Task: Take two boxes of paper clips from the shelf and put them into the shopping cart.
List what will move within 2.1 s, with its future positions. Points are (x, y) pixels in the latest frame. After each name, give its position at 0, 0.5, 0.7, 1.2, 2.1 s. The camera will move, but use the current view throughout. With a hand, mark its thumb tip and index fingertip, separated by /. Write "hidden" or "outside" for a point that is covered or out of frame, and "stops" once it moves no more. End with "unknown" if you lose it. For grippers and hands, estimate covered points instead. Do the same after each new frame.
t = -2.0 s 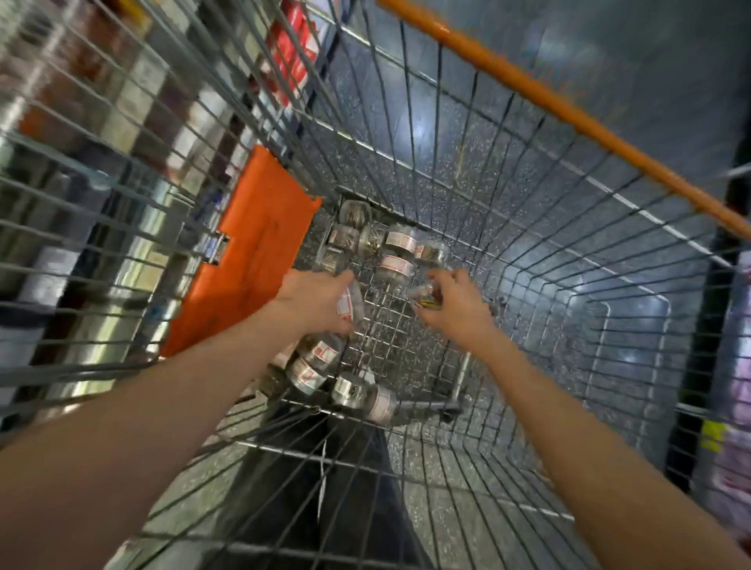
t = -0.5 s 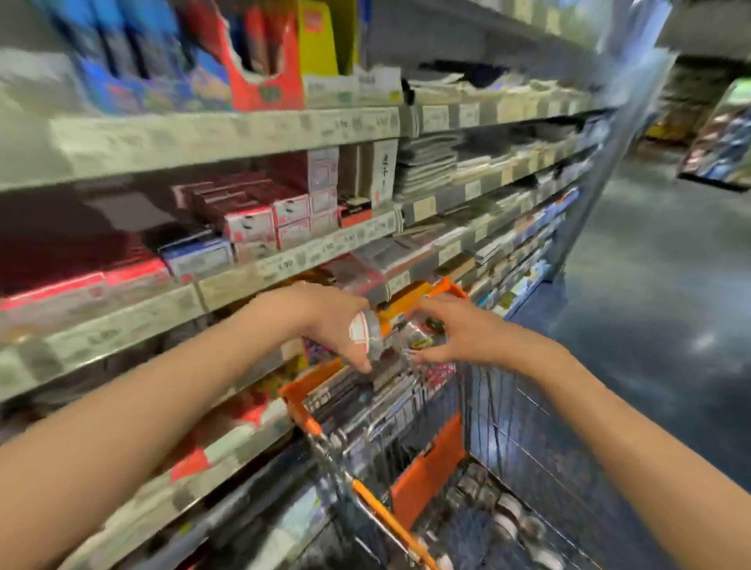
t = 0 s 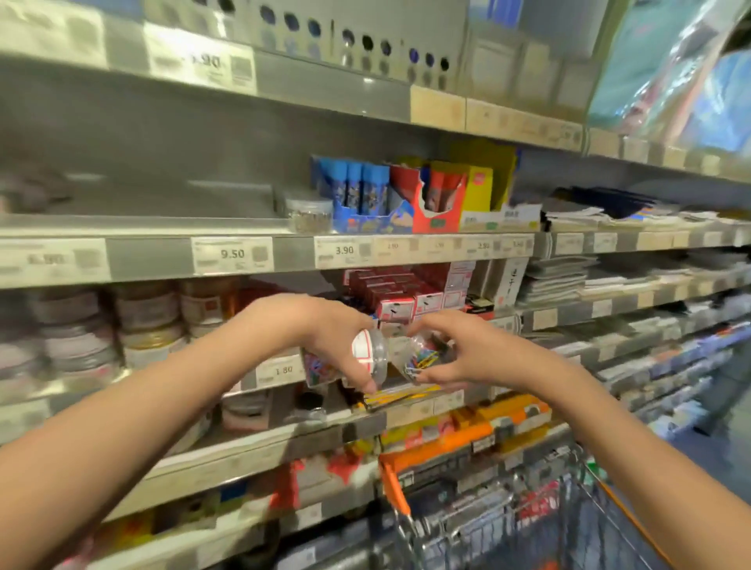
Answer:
clear round tub of colored paper clips: (368, 356) (270, 262) (229, 213) (174, 175) (152, 180)
clear round tub of colored paper clips: (424, 355) (335, 263) (304, 225) (232, 179) (223, 185)
clear round tub of colored paper clips: (319, 367) (206, 285) (163, 234) (121, 191) (97, 196)
left hand: (379, 384)/(376, 322) (287, 292)/(275, 255) (253, 251)/(234, 214) (194, 206)/(151, 210) (166, 207)/(166, 197)
right hand: (411, 380)/(402, 337) (325, 290)/(310, 243) (294, 247)/(279, 198) (216, 195)/(216, 148) (216, 202)/(222, 177)

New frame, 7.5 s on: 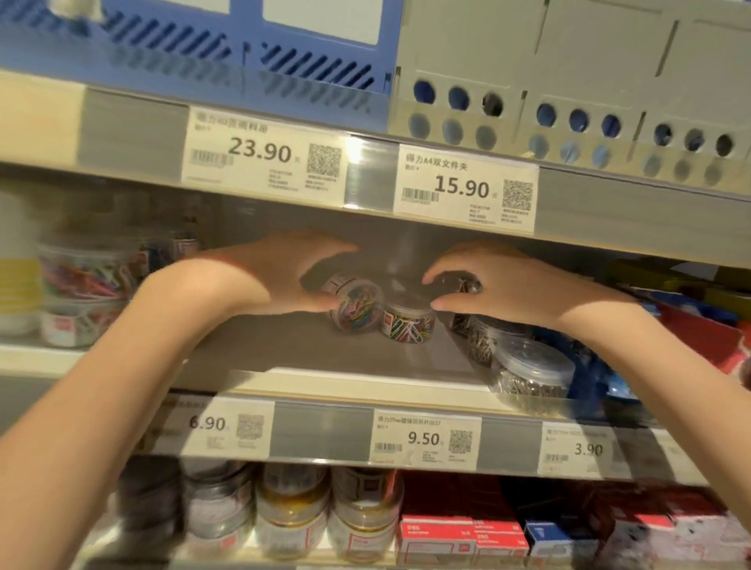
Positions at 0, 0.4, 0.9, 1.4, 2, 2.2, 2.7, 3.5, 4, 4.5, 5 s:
clear round tub of colored paper clips: (354, 303) (341, 300) (315, 294) (254, 241) (219, 248) (219, 249) (217, 247) (215, 253) stops
clear round tub of colored paper clips: (407, 319) (407, 319) (407, 319) (407, 319) (407, 319) (407, 319) (407, 319) (405, 315) (356, 313) (269, 277) (205, 252)
left hand: (351, 299)/(366, 241) (298, 334)/(328, 299) (258, 347)/(287, 338) (226, 348)/(292, 315) (218, 345)/(285, 299) (222, 342)/(288, 299) (228, 342)/(290, 313) (222, 350)/(290, 333) (223, 344)/(288, 316) (255, 328)/(285, 328) (252, 324)/(282, 325)
right hand: (427, 301)/(414, 281) (351, 313)/(334, 269) (316, 322)/(287, 267) (254, 258)/(244, 223) (217, 266)/(214, 225) (219, 268)/(212, 226) (211, 258)/(224, 210) (415, 328)/(389, 289) (359, 322)/(342, 289) (271, 285)/(260, 255) (200, 257)/(198, 226)

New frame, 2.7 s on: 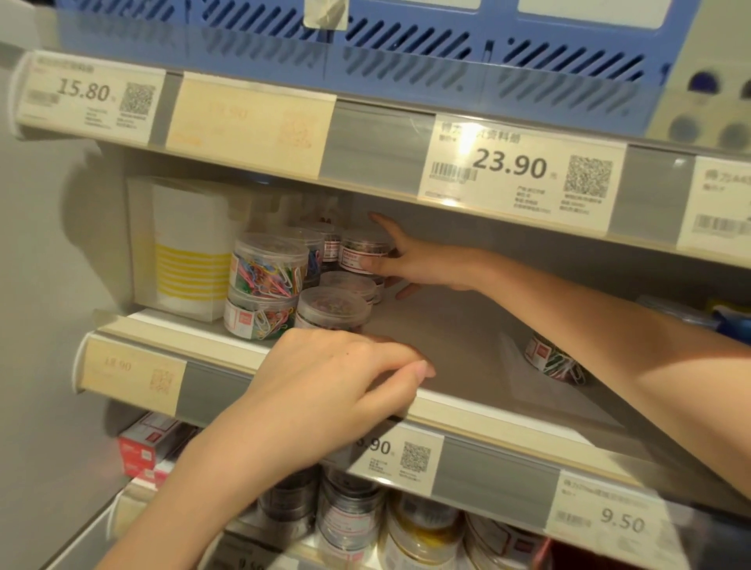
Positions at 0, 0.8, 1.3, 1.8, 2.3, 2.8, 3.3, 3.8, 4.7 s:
clear round tub of colored paper clips: (556, 358) (563, 350) (510, 340) (424, 292) (364, 260) (353, 267) (349, 263) (349, 262) (354, 285)
left hand: (425, 372)/(456, 337) (421, 381)/(457, 359) (418, 373)/(455, 341) (429, 351)/(445, 352) (425, 347)/(443, 347) (424, 348)/(442, 344) (428, 343)/(444, 341) (417, 354)/(444, 343) (470, 403)/(464, 364)
right hand: (356, 263)/(366, 215) (579, 368)/(541, 315) (514, 351)/(491, 310) (423, 300)/(409, 266) (357, 264)/(352, 231) (357, 276)/(345, 237) (353, 275)/(341, 236) (350, 273)/(340, 225) (489, 379)/(481, 300)

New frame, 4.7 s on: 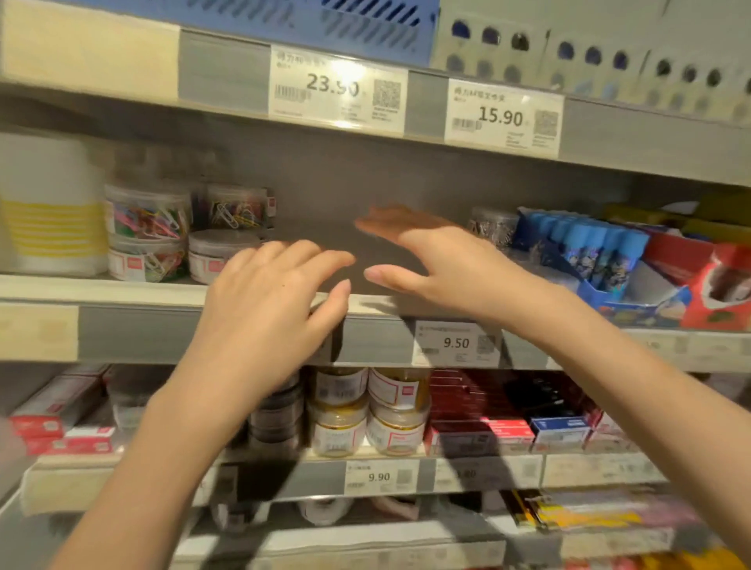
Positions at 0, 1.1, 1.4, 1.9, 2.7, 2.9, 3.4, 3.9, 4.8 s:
left hand: (345, 284)/(344, 266) outside outside outside outside outside outside outside outside
right hand: (360, 269)/(351, 216) outside outside outside outside outside outside outside outside

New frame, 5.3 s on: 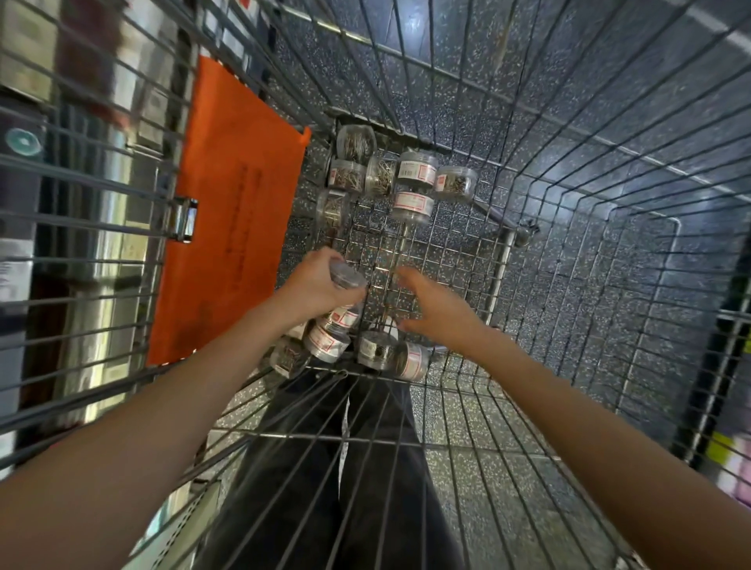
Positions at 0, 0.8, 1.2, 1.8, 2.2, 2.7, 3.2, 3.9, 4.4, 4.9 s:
clear round paper clip tub with red and white label: (346, 277) (349, 302) (351, 308) hidden hidden hidden hidden hidden hidden hidden
clear round paper clip tub with red and white label: (411, 361) (411, 360) (417, 350) (389, 316) (378, 313) (360, 302) (355, 302) (354, 299) (345, 293) (332, 252)
clear round tub of silver paper clips: (377, 350) (377, 350) (377, 350) (377, 350) (377, 350) (377, 350) (375, 350) (377, 347) (397, 315) (411, 250)
left hand: (368, 291)/(346, 259) (372, 314)/(364, 265) (370, 333)/(378, 268) (382, 353)/(381, 272) (384, 336)/(378, 278) (370, 325)/(362, 266) (366, 321)/(354, 264) (362, 317)/(351, 262) (355, 315)/(339, 259) (352, 296)/(316, 235)
right hand: (396, 327)/(394, 266) (410, 376)/(411, 334) (414, 369)/(414, 327) (390, 338)/(389, 286) (376, 339)/(377, 271) (383, 350)/(383, 303) (375, 363)/(383, 328) (368, 367)/(386, 324) (385, 336)/(401, 289) (393, 291)/(420, 191)

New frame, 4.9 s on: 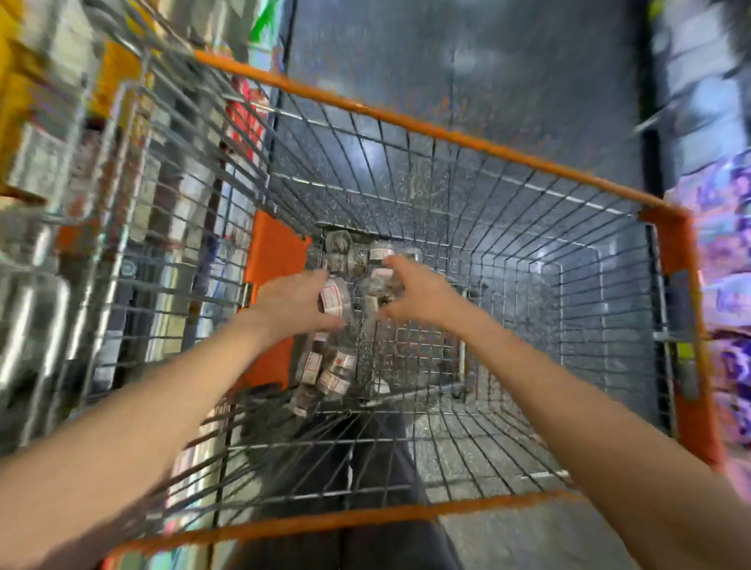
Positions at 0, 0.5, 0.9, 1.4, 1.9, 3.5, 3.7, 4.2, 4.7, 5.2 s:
clear round paper clip tub with red and white label: (336, 299) (274, 276) (134, 402) hidden hidden hidden hidden hidden hidden hidden
clear round tub of silver paper clips: (380, 295) (354, 239) (288, 314) hidden hidden hidden hidden hidden hidden hidden
left hand: (349, 323)/(324, 293) (290, 302)/(258, 233) (217, 437)/(83, 313) unknown
right hand: (373, 317)/(380, 262) (350, 273)/(331, 183) (283, 361)/(178, 202) unknown

